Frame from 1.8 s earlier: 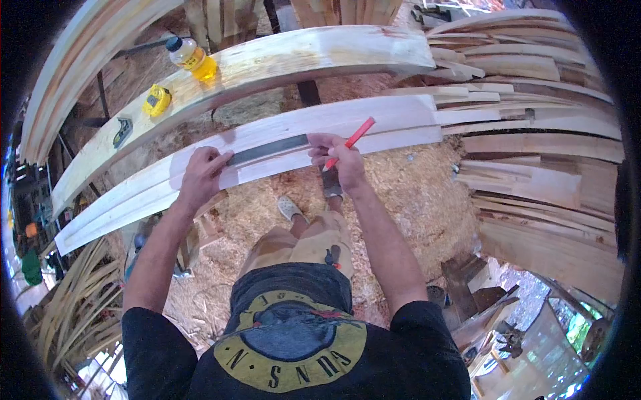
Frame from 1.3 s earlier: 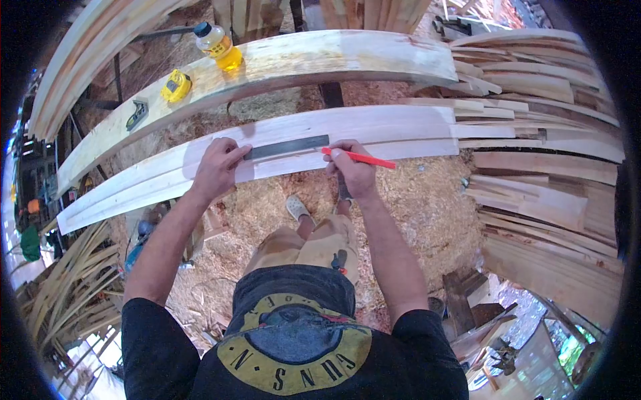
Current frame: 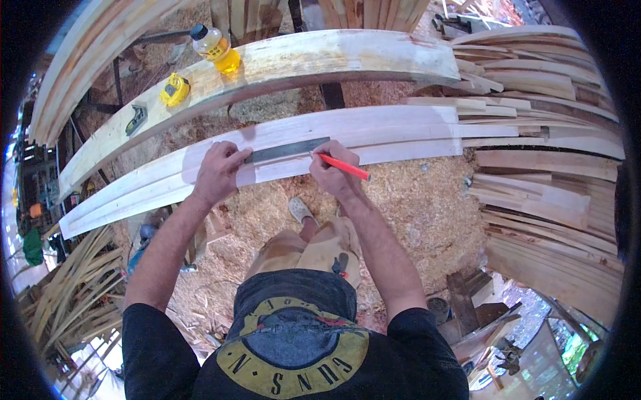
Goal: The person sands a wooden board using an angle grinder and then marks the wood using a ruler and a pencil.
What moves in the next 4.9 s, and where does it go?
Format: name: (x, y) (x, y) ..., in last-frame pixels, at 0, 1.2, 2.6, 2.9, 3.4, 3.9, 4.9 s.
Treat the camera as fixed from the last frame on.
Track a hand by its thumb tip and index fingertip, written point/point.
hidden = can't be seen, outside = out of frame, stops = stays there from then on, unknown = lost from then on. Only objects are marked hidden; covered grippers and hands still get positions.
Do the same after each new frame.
right hand: (316, 156)/(319, 152) (315, 156)/(317, 152) (306, 158)/(308, 155) stops

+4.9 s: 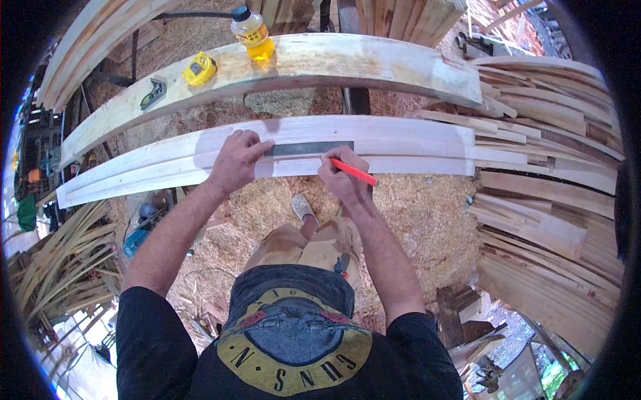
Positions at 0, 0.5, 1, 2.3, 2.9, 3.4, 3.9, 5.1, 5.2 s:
dark metal ruler: (309, 148) (310, 148) (309, 149) (302, 148) (278, 150) stops
red carpenter pencil: (352, 170) (351, 172) (352, 172) (395, 166) (395, 163) (393, 163) (395, 163) (331, 172) (330, 172)
left hand: (258, 157)/(270, 144) (258, 157)/(271, 144) (257, 156)/(270, 145) (251, 158)/(262, 145) (229, 162)/(239, 147) stops
right hand: (325, 159)/(327, 156) (324, 157)/(328, 153) (326, 157)/(328, 155) (374, 152)/(373, 148) (374, 149)/(372, 145) (372, 150)/(372, 145) (373, 149)/(372, 145) (303, 158)/(305, 155) (303, 158)/(305, 155)

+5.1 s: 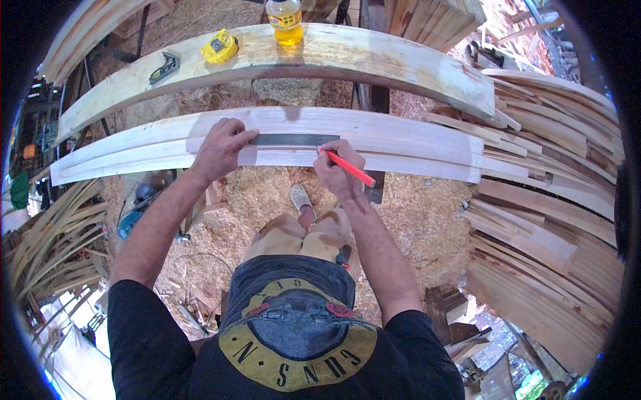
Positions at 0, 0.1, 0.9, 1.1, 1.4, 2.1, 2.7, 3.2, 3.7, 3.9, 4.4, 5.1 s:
dark metal ruler: (293, 139) (294, 139) (294, 139) (295, 139) (294, 139) (293, 139) (294, 139) (294, 139) (293, 140) (293, 140) (294, 139) (279, 139)
red carpenter pencil: (349, 167) (348, 167) (349, 168) (349, 168) (349, 167) (338, 167) (338, 166) (337, 167) (336, 166) (337, 167) (335, 167) (375, 160)
left hand: (242, 145)/(255, 133) (242, 145)/(255, 133) (243, 146)/(256, 133) (242, 147)/(255, 134) (243, 146)/(255, 133) (242, 145)/(255, 133) (241, 144)/(255, 133) (242, 145)/(256, 133) (242, 145)/(255, 132) (242, 145)/(255, 133) (241, 145)/(255, 132) (228, 146)/(239, 133)
right hand: (322, 150)/(325, 147) (322, 150)/(325, 147) (321, 151)/(324, 148) (321, 151)/(324, 148) (322, 151)/(324, 149) (311, 150)/(314, 147) (310, 149)/(313, 147) (311, 150)/(313, 148) (310, 150)/(312, 148) (309, 151)/(313, 149) (309, 151)/(312, 149) (345, 152)/(346, 150)

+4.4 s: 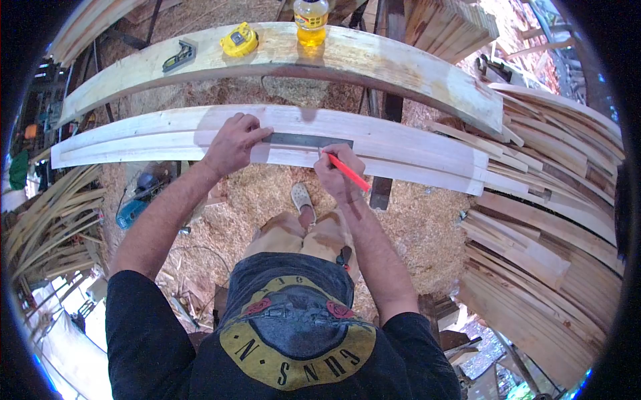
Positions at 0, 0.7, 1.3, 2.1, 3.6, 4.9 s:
dark metal ruler: (307, 140) (292, 138) (274, 138) stops
red carpenter pencil: (347, 171) (385, 167) (386, 166) (351, 171) (349, 172) (327, 171)
left hand: (254, 142)/(270, 130) (240, 141)/(253, 130) (223, 141)/(236, 130) (219, 143)/(238, 129) (223, 142)/(240, 130) (226, 142)/(238, 131)
right hand: (322, 153)/(326, 151) (357, 156)/(358, 155) (358, 155)/(359, 153) (326, 153)/(330, 150) (323, 152)/(328, 150) (301, 151)/(305, 148)

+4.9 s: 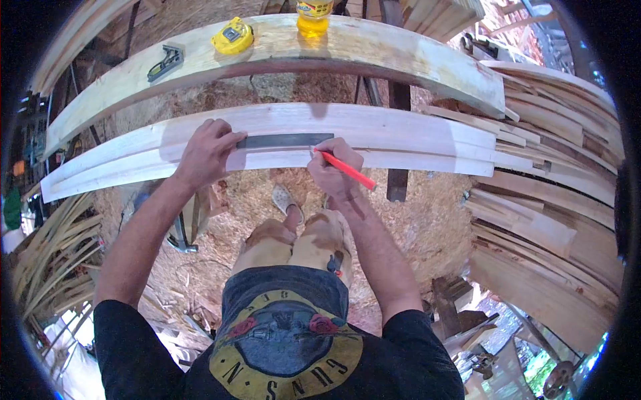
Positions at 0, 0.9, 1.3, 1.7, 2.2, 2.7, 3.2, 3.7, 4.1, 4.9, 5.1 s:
red carpenter pencil: (347, 169) (345, 168) (344, 168) (344, 168) (346, 169) (333, 171) stops
right hand: (316, 151)/(320, 147) (315, 150)/(319, 147) (315, 150)/(319, 147) (314, 151)/(318, 148) (315, 149)/(319, 147) (303, 155)/(307, 151) stops

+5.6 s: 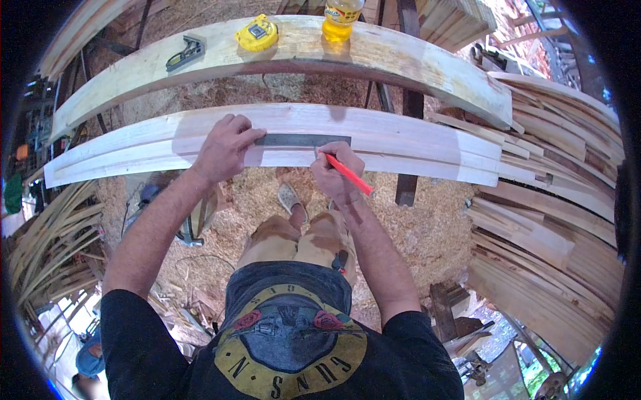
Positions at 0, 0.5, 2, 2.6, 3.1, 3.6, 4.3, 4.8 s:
dark metal ruler: (302, 140) (302, 140) (268, 139) stops
red carpenter pencil: (348, 173) (354, 169) (370, 164) (336, 170) (323, 169) stops
left hand: (247, 145)/(261, 133) (246, 145)/(262, 133) (213, 148)/(227, 133) stops
right hand: (321, 152)/(324, 150) (327, 153)/(328, 151) (348, 144)/(343, 137) (306, 152)/(307, 146) (295, 151)/(299, 147) stops

